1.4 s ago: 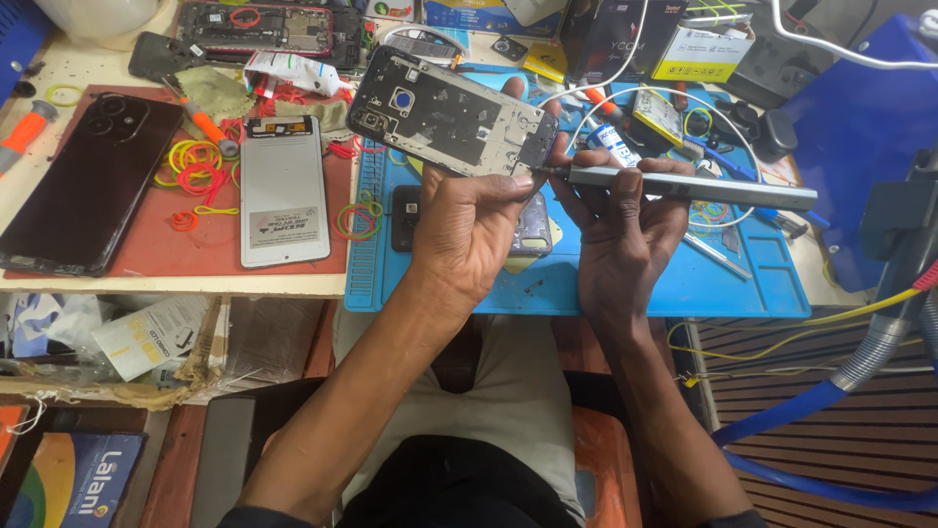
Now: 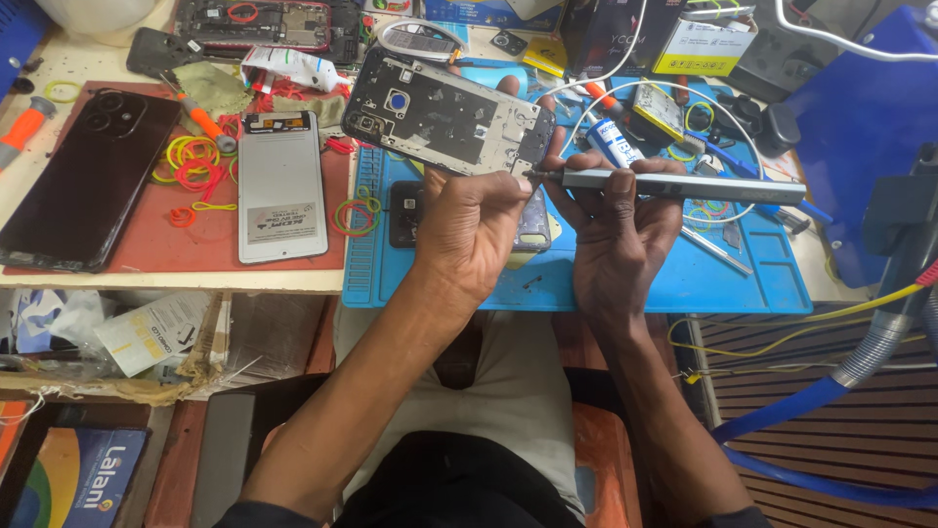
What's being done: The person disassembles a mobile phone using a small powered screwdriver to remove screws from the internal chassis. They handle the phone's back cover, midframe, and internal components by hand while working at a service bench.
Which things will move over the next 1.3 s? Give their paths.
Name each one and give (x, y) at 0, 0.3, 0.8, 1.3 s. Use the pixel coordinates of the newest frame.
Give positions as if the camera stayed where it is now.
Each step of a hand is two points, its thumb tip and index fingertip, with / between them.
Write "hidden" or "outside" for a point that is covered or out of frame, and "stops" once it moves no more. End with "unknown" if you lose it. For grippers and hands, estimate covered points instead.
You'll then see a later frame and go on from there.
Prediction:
left hand: (522, 194)/(466, 69) (523, 191)/(469, 70) (511, 157)/(473, 63) (488, 117)/(493, 73)

